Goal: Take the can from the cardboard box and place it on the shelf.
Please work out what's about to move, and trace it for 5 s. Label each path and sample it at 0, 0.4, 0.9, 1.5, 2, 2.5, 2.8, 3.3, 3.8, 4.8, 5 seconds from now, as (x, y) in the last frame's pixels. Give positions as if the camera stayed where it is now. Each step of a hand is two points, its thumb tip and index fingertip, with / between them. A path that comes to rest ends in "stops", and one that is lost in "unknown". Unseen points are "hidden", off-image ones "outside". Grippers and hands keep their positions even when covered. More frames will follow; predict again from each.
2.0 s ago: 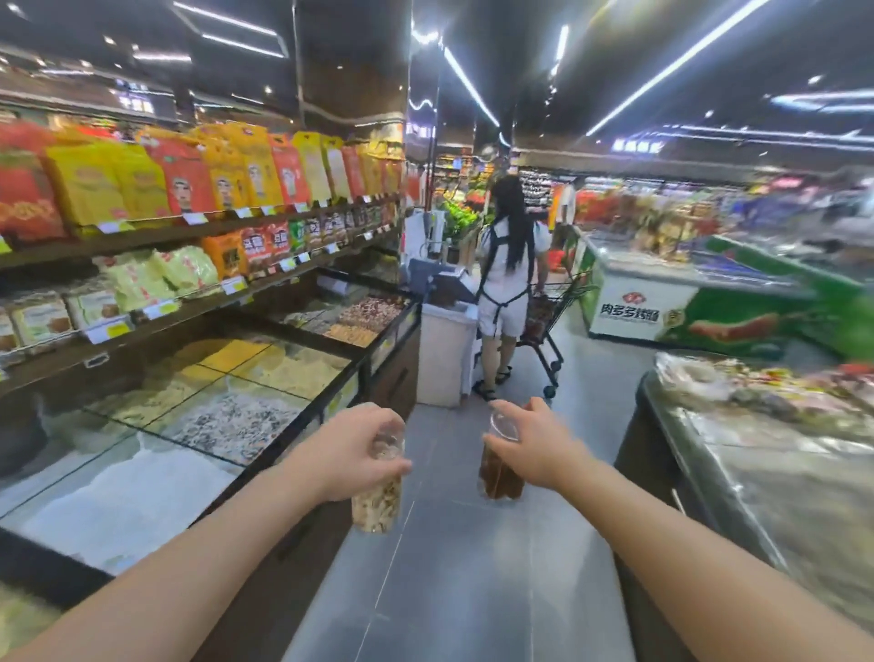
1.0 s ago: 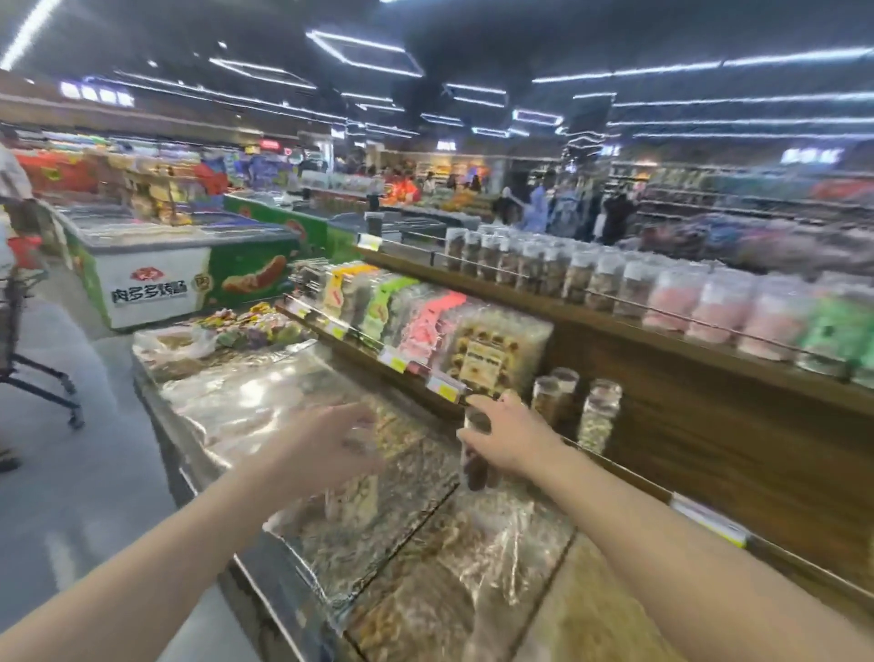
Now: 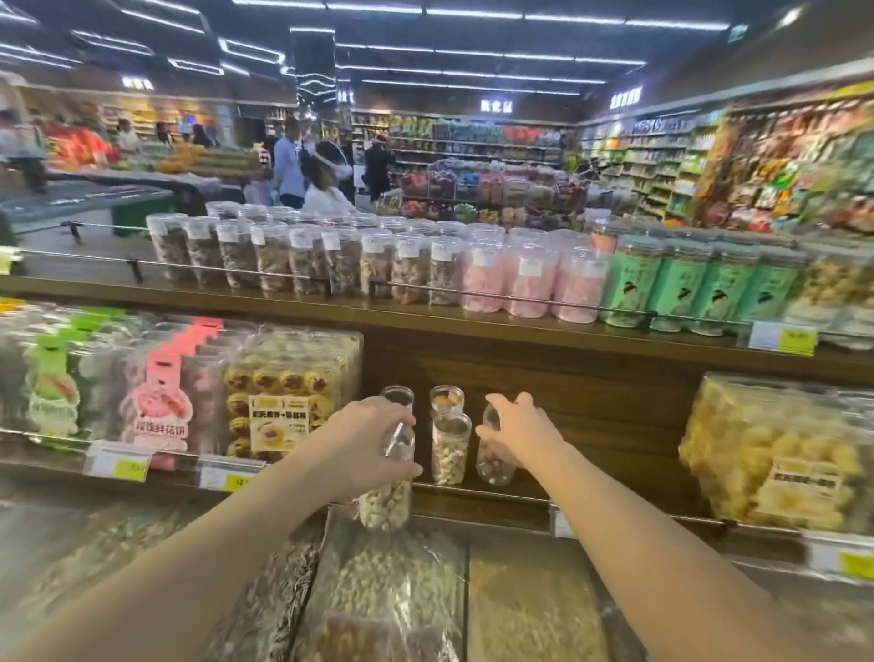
clear can of pistachios: (386, 489) (394, 477) (428, 456) stops
clear can of dark dried fruit: (496, 450) (499, 462) (497, 449) (496, 449) (504, 455) (512, 460) stops
left hand: (426, 461)/(420, 414) (426, 449)/(422, 404) (447, 434)/(456, 405) (447, 429)/(448, 403) (367, 453)/(371, 428) outside/(147, 629) outside unknown
right hand: (478, 424)/(489, 393) (484, 436)/(492, 415) (498, 427)/(509, 392) (494, 433)/(509, 403) (449, 444)/(455, 400) (296, 569)/(306, 503) outside unknown

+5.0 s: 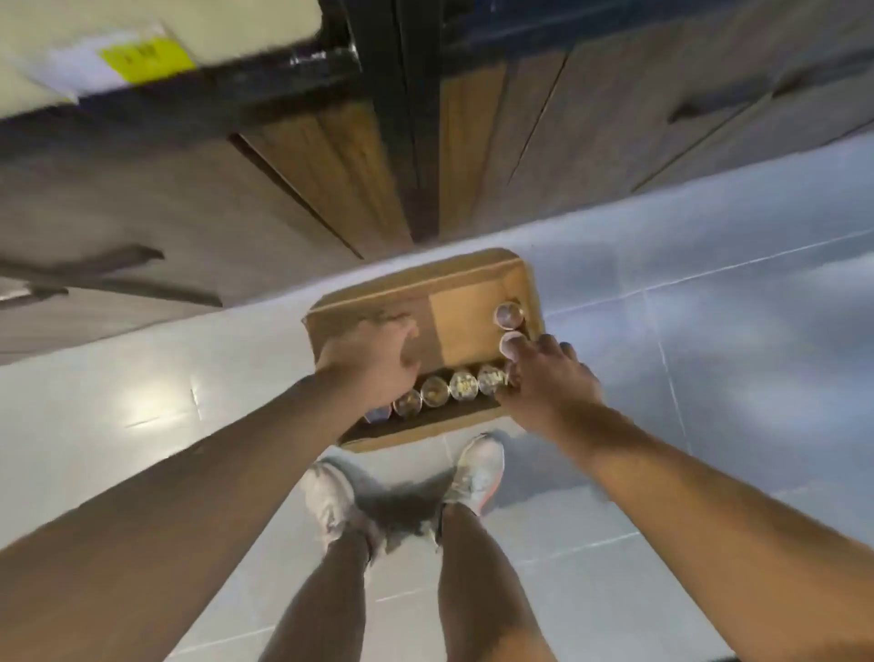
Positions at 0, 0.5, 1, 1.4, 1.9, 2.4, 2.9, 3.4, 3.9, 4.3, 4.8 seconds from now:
clear can of brown nuts: (377, 412) (383, 407) (386, 404) (377, 384) (413, 323) hidden hidden hidden hidden hidden hidden
clear can of pistachios: (463, 386) (463, 386) (452, 389) (450, 375) (570, 350) hidden hidden hidden hidden hidden hidden
left hand: (422, 357)/(419, 330) (401, 414)/(394, 390) (391, 414)/(391, 392) (387, 395)/(383, 363) (434, 344)/(443, 294) unknown
right hand: (497, 384)/(507, 345) (451, 400)/(454, 371) (459, 405)/(452, 373) (448, 391)/(453, 361) (566, 350)/(573, 325) unknown

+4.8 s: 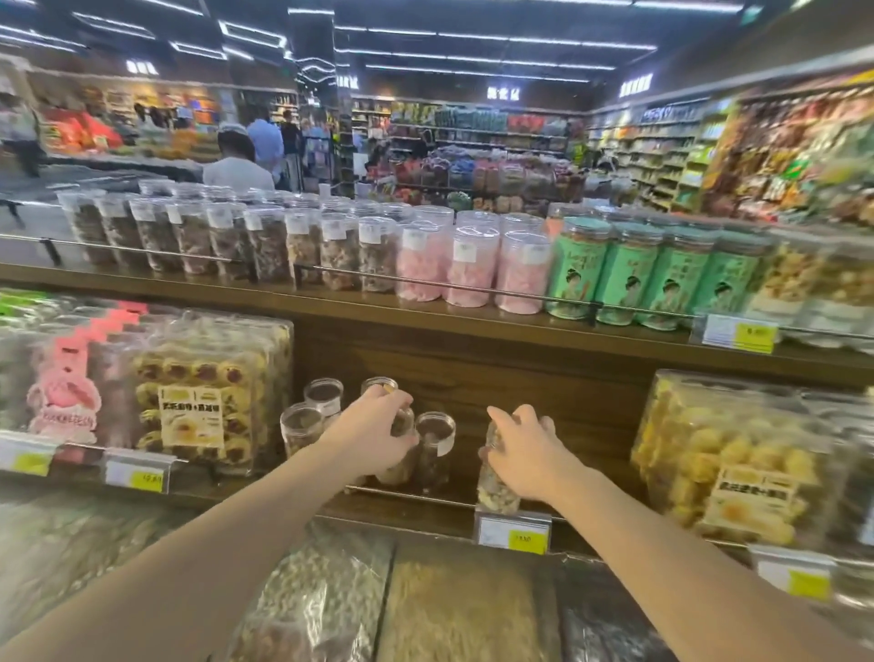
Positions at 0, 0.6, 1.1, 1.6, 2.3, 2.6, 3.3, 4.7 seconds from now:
clear can of pistachios: (498, 475) (495, 463) (487, 467) (483, 468) (488, 453) stops
left hand: (418, 433)/(413, 392) (416, 442)/(420, 401) (401, 414)/(399, 386) (332, 444)/(330, 406) outside unknown
right hand: (485, 444)/(489, 403) (479, 435)/(487, 397) (475, 458)/(479, 408) (466, 442)/(476, 397) (9, 647)/(12, 560) unknown

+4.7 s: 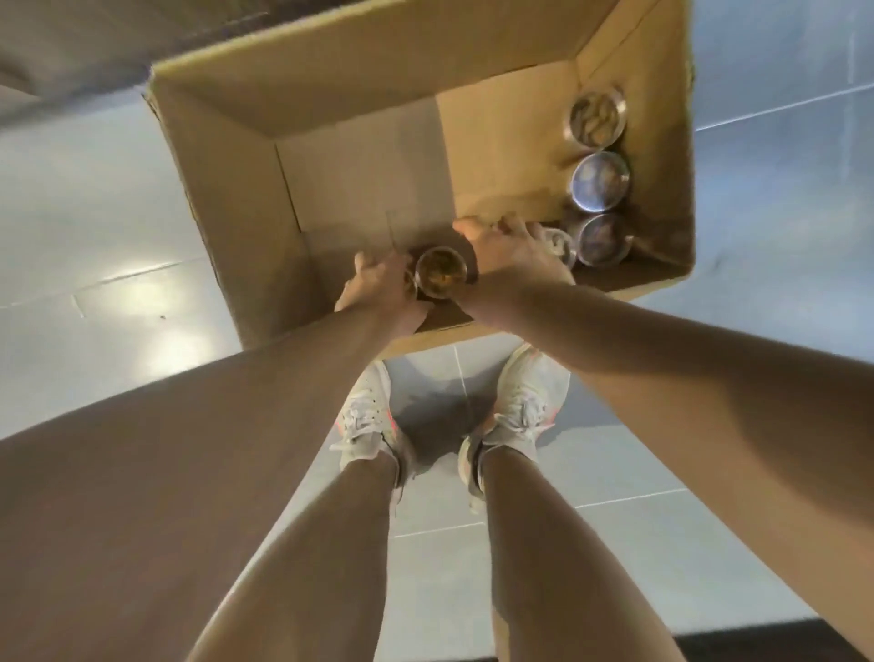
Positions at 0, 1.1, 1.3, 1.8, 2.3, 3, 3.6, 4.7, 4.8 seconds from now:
clear can of almonds: (406, 281) (356, 215) outside hidden hidden hidden hidden hidden hidden
clear can of almonds: (441, 272) (494, 180) outside hidden hidden hidden hidden hidden hidden
left hand: (427, 301)/(413, 259) (360, 247)/(377, 168) (503, 103)/outside unknown
right hand: (459, 284)/(459, 221) (508, 221)/(496, 141) (781, 68)/outside unknown

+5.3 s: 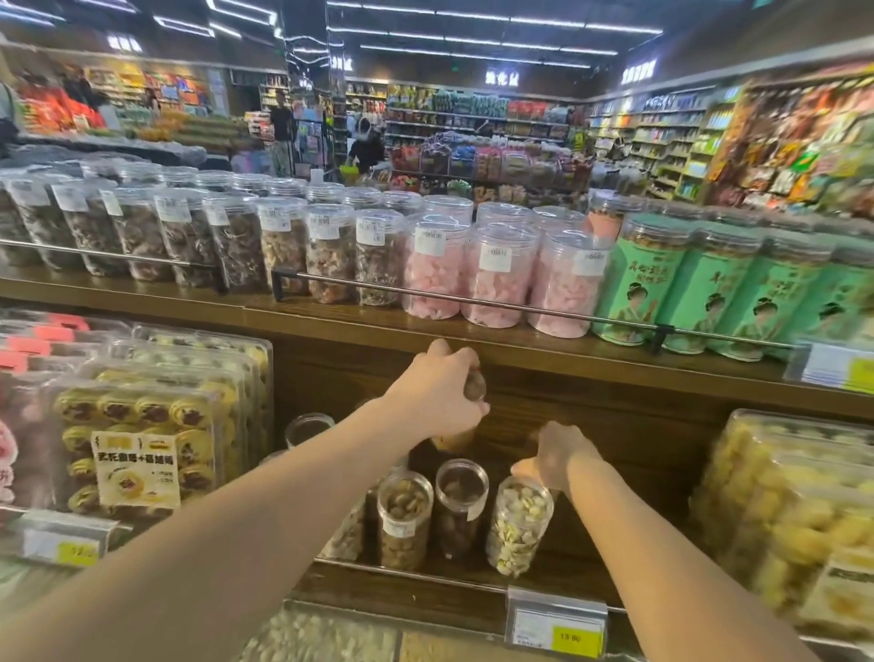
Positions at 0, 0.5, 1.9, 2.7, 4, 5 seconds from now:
left hand: (488, 404)/(479, 364) (470, 417)/(463, 378) (142, 627)/(140, 564) unknown
right hand: (536, 467)/(538, 445) (543, 465)/(546, 445) (333, 532)/(382, 457) unknown

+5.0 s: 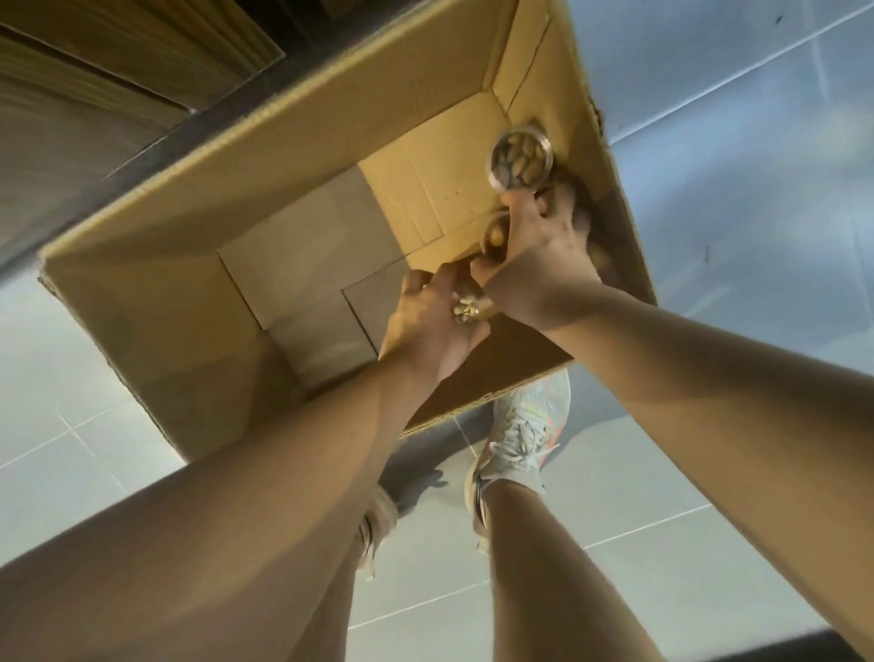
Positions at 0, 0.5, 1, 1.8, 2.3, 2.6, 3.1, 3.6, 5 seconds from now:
clear can of pistachios: (466, 308) (413, 290) outside hidden hidden hidden hidden hidden hidden
left hand: (483, 321)/(465, 276) (430, 308)/(419, 264) unknown
right hand: (492, 261)/(509, 193) (493, 282)/(473, 232) unknown

